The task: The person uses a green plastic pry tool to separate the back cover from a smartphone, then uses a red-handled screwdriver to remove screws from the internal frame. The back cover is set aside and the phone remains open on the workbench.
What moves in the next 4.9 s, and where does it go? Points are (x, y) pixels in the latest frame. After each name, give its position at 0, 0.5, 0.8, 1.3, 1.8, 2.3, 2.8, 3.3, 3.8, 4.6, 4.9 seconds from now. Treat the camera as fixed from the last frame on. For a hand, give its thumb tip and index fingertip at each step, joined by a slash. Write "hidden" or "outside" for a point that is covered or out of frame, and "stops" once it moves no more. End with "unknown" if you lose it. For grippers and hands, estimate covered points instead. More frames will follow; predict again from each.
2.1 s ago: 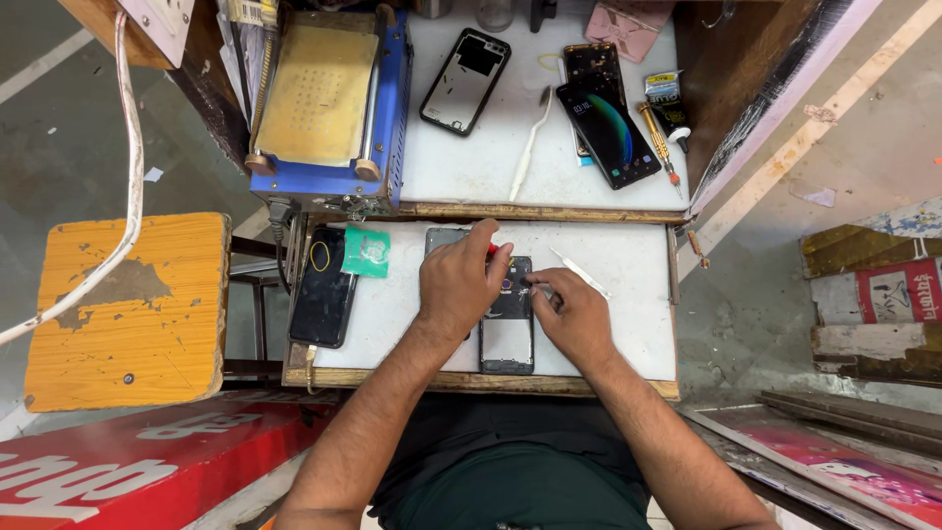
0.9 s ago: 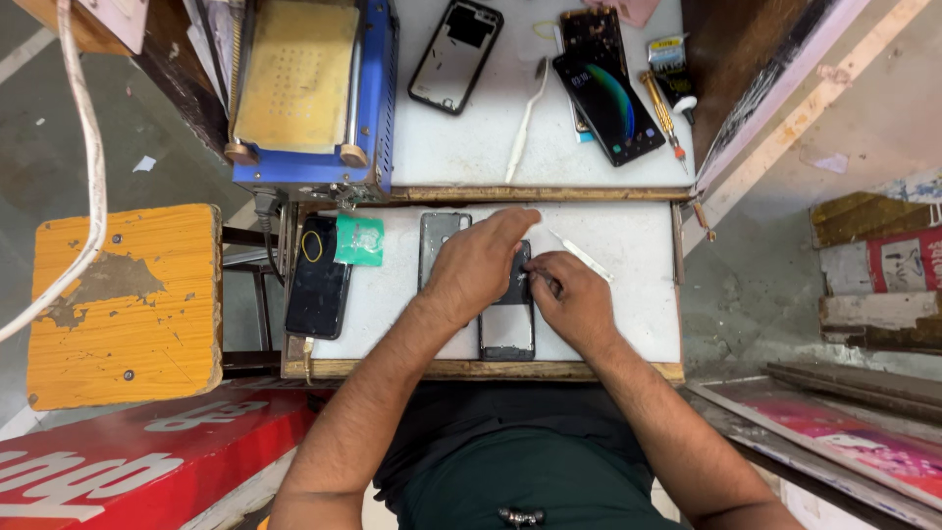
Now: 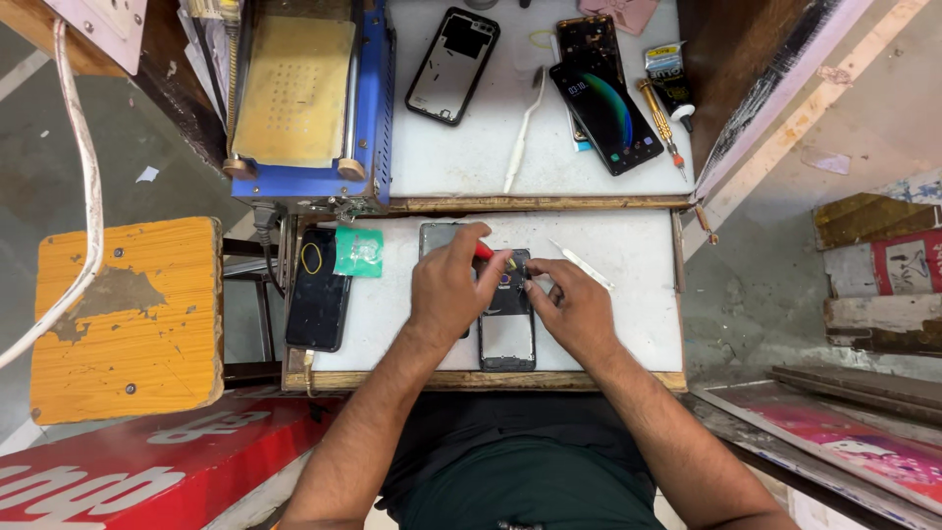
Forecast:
red-handled screwdriver: (487, 253) (448, 241) (463, 246) (496, 251) hidden hidden hidden hidden (471, 248) (494, 249) (491, 246)
left hand: (508, 255)/(487, 230) (461, 242)/(433, 210) (474, 249)/(448, 211) (501, 251)/(501, 226) (504, 240)/(495, 228) (500, 245)/(495, 227) (503, 247)/(495, 230) (499, 247)/(494, 222) (488, 247)/(467, 224) (505, 252)/(498, 223) (498, 255)/(491, 232)
right hand: (528, 288)/(531, 265) (540, 278)/(541, 282) (535, 281)/(535, 289) (521, 290)/(525, 289) (521, 290)/(523, 286) (521, 288)/(524, 284) (522, 290)/(523, 286) (522, 290)/(523, 285) stops

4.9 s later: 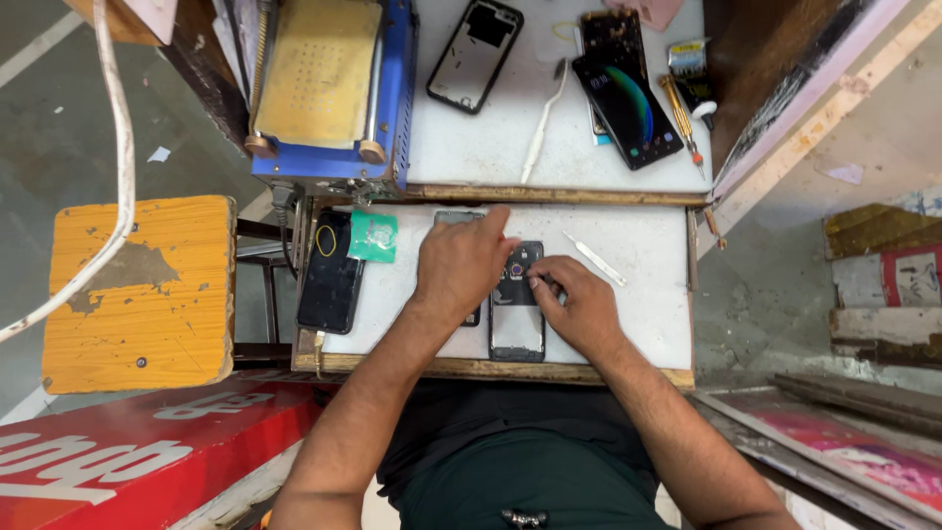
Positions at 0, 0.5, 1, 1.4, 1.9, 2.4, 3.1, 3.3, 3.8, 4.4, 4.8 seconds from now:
red-handled screwdriver: (505, 238) (499, 237) (491, 243) (498, 266) (461, 275) (486, 288) (477, 234) (496, 245) (495, 240) (492, 232) (485, 224)
left hand: (512, 247)/(506, 224) (510, 249)/(503, 224) (510, 244)/(492, 221) (512, 268)/(492, 237) (472, 278)/(444, 253) (496, 295)/(473, 265) (488, 234)/(479, 192) (503, 237)/(502, 205) (506, 236)/(514, 204) (499, 234)/(498, 203) (496, 231)/(488, 202)

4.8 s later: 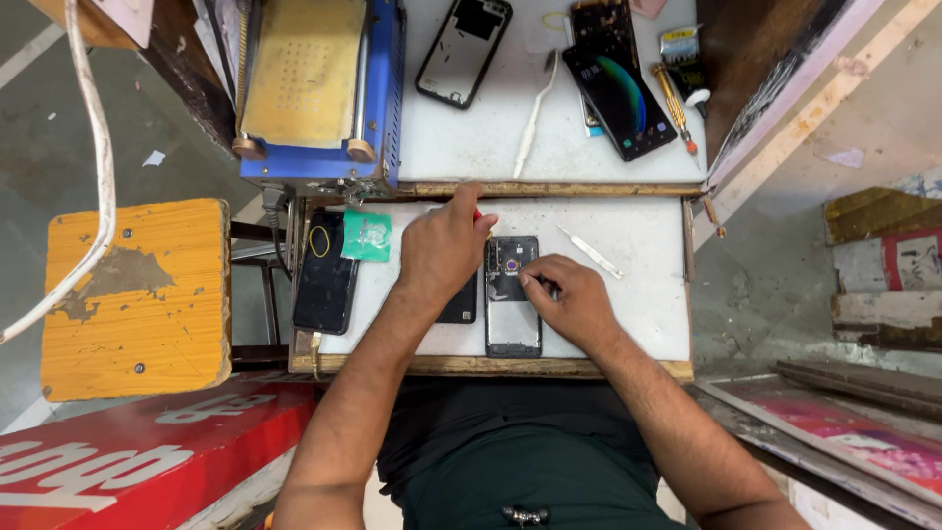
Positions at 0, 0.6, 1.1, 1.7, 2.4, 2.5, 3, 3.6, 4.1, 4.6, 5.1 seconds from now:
red-handled screwdriver: (478, 219) (484, 224) (467, 235) (437, 251) (414, 262) (425, 263) (462, 245) (480, 253) (486, 259) (488, 255) (481, 247)
left hand: (489, 226)/(480, 198) (496, 225)/(491, 189) (487, 232)/(461, 204) (458, 248)/(425, 214) (426, 255)/(427, 248) (438, 260)/(434, 252) (480, 245)/(445, 199) (495, 255)/(476, 228) (491, 254)/(482, 241) (491, 251)/(495, 233) (491, 248)/(487, 223)
right hand: (526, 280)/(525, 275) (525, 279)/(524, 275) (529, 281)/(527, 274) (527, 281)/(525, 272) (529, 281)/(526, 272) (528, 280)/(526, 272) (532, 280)/(531, 271) (532, 283)/(529, 274) (544, 272)/(541, 267) (550, 266)/(545, 262) (564, 259)/(558, 256)

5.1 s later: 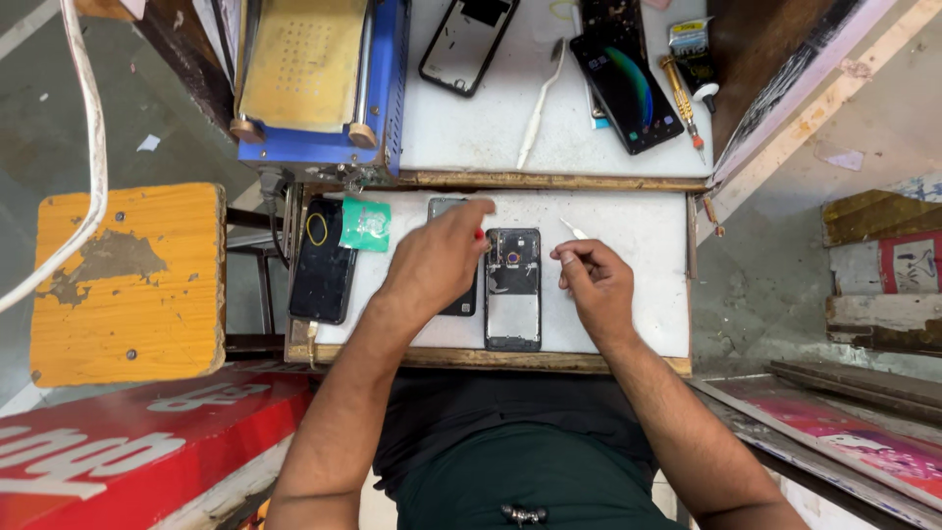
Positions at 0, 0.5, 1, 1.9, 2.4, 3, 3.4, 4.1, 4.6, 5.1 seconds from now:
red-handled screwdriver: (480, 236) (481, 235) (480, 234) (473, 236) (474, 267) (439, 247) (449, 246) (462, 266) (478, 273) (512, 316)
left hand: (490, 236)/(487, 211) (493, 236)/(490, 211) (493, 239)/(485, 216) (486, 239)/(473, 217) (490, 267)/(467, 240) (448, 246)/(423, 221) (461, 248)/(441, 221) (483, 263)/(488, 251) (492, 269)/(486, 253) (518, 321)/(507, 305)
right hand: (563, 250)/(556, 246) (549, 260)/(542, 255) (538, 266)/(537, 258) (535, 267)/(533, 260) (522, 286)/(522, 268) (537, 285)/(540, 290) (519, 308)/(539, 312) (516, 301)/(534, 305) (528, 282)/(544, 287) (529, 282)/(542, 283)

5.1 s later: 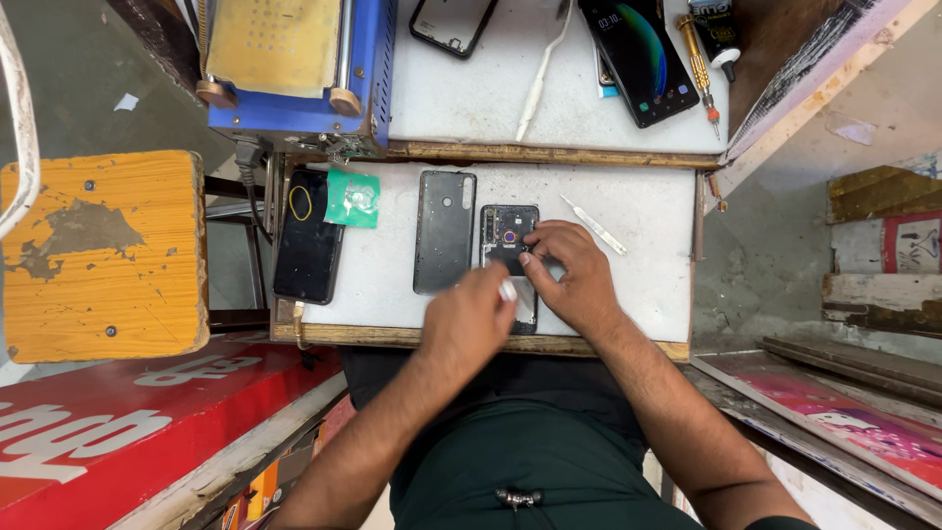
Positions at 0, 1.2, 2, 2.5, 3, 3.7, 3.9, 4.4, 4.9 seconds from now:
red-handled screwdriver: (506, 293) (534, 329) (534, 332) (533, 333) (505, 333) (469, 244) (466, 240) (470, 245) (485, 239)
left hand: (512, 298)/(501, 281) (536, 338)/(524, 318) (540, 341)/(525, 323) (539, 343)/(527, 320) (521, 344)/(510, 307) (487, 240)/(468, 209) (485, 238)/(467, 210) (491, 244)/(480, 217) (499, 245)/(489, 214)
right hand: (524, 258)/(537, 260) (492, 234)/(487, 228) (506, 232)/(498, 223) (487, 240)/(497, 230) (465, 238)/(475, 219) (544, 260)/(534, 247) stops

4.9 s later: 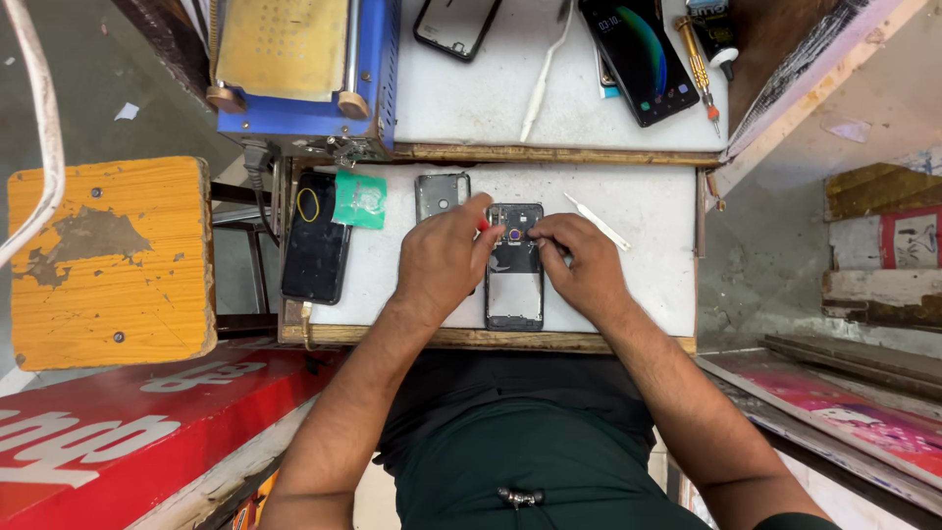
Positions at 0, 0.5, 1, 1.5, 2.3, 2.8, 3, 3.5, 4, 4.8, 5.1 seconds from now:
red-handled screwdriver: (486, 225) (499, 198) (516, 197) hidden hidden hidden hidden hidden hidden (540, 198) (543, 204)
left hand: (499, 231)/(489, 200) (515, 201)/(498, 161) (530, 205)/(523, 166) (530, 209)/(536, 171) (549, 211)/(562, 182) (545, 206)/(562, 169) (560, 201)/(580, 159) (550, 200)/(565, 162) (551, 199)/(549, 165) stops
right hand: (543, 242)/(536, 232) (549, 233)/(551, 203) (545, 241)/(550, 199) (551, 236)/(554, 195) (558, 238)/(561, 195) (561, 232)/(564, 211) (559, 230)/(564, 209) (556, 229)/(561, 210) (553, 229)/(559, 207) stops

